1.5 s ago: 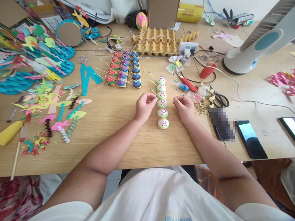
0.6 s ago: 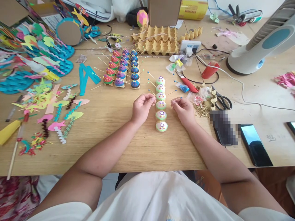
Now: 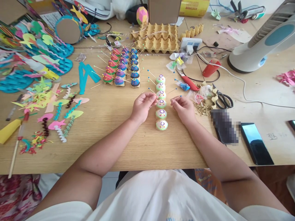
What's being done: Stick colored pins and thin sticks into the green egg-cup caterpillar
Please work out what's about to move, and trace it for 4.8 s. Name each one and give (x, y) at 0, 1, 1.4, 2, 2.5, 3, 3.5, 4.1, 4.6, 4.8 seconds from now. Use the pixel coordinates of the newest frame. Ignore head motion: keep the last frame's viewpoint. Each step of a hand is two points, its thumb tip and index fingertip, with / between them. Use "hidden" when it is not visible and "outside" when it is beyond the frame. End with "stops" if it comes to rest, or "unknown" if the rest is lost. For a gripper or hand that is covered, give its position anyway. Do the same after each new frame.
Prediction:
left hand: (157, 95)/(154, 96) (160, 99)/(151, 99) (158, 96)/(151, 97) (158, 98)/(151, 94) (157, 95)/(150, 96) (152, 94)/(153, 88) (150, 89)/(152, 89) (154, 94)/(152, 91) (153, 97)/(153, 95) (154, 100)/(157, 97)

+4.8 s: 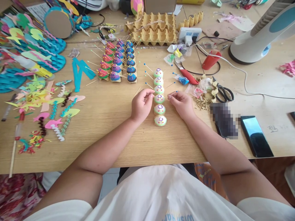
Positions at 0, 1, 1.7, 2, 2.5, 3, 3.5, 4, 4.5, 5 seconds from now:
left hand: (152, 95)/(155, 92) (152, 96)/(155, 94) (152, 96)/(155, 94) (152, 96)/(155, 93) (151, 95)/(154, 93) (151, 95)/(154, 93) (150, 93)/(150, 87) stops

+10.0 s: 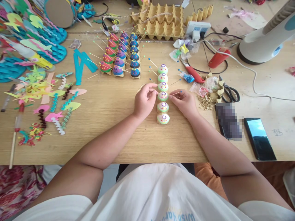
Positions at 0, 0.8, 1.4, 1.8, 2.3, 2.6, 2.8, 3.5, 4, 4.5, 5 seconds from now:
thin wooden stick: hidden hidden hidden hidden (149, 96) (149, 96) (150, 95) (149, 97) (155, 97) (157, 100) (158, 105)
left hand: (154, 92)/(156, 87) (154, 92)/(156, 87) (151, 86)/(151, 79) (149, 85)/(152, 80) (145, 82)/(145, 79) (149, 87)/(148, 86) (149, 96)/(149, 95) (150, 94)/(147, 98) (152, 96)/(152, 98) (149, 99)/(148, 96) (151, 102)/(150, 101)
right hand: (168, 96)/(170, 96) (170, 98)/(173, 96) (183, 95)/(186, 89) (188, 90)/(186, 86) (187, 93)/(186, 87) (188, 94)/(186, 88) (186, 95)/(183, 90) (168, 102)/(166, 97) (150, 107)/(157, 94) (160, 107)/(156, 98) (159, 108)/(158, 106)

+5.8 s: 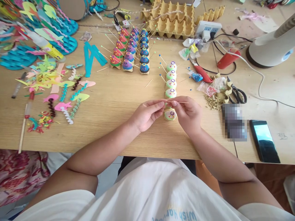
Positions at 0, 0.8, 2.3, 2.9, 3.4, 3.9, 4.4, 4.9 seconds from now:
thin wooden stick: (177, 102) (177, 103) (174, 103) (177, 100) (177, 101) (167, 109) (167, 110) (172, 104)
left hand: (165, 103)/(164, 101) (168, 104)/(166, 101) (166, 102)/(165, 99) (162, 98)/(162, 94) (155, 95)/(160, 93) (143, 82)/(164, 88) stops
right hand: (171, 102)/(169, 102) (171, 102)/(169, 104) (168, 103)/(168, 107) (176, 99)/(174, 103) (176, 99)/(173, 103) (162, 110)/(161, 110) (161, 109)/(159, 111) (169, 103)/(167, 104)

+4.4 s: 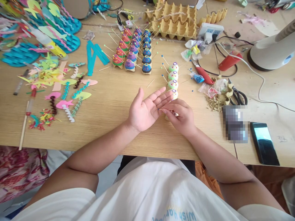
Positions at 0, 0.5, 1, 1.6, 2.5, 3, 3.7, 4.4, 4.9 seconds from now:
thin wooden stick: (169, 110) (175, 105) (181, 99) (184, 97) (178, 101) (173, 101) (170, 102) stops
left hand: (145, 81)/(168, 88) (145, 81)/(167, 87) (146, 85)/(169, 88) (147, 83)/(170, 89) (169, 104)/(168, 101) (166, 98)/(163, 100) (163, 95)/(162, 97) (165, 99)/(164, 94) (166, 101)/(165, 96)
right hand: (163, 109)/(161, 111) (171, 103)/(169, 105) (180, 97)/(176, 98) (182, 95)/(179, 98) (174, 101)/(173, 105) (170, 101)/(172, 106) (169, 102)/(169, 106) (169, 103)/(170, 107) (168, 105)/(169, 108)

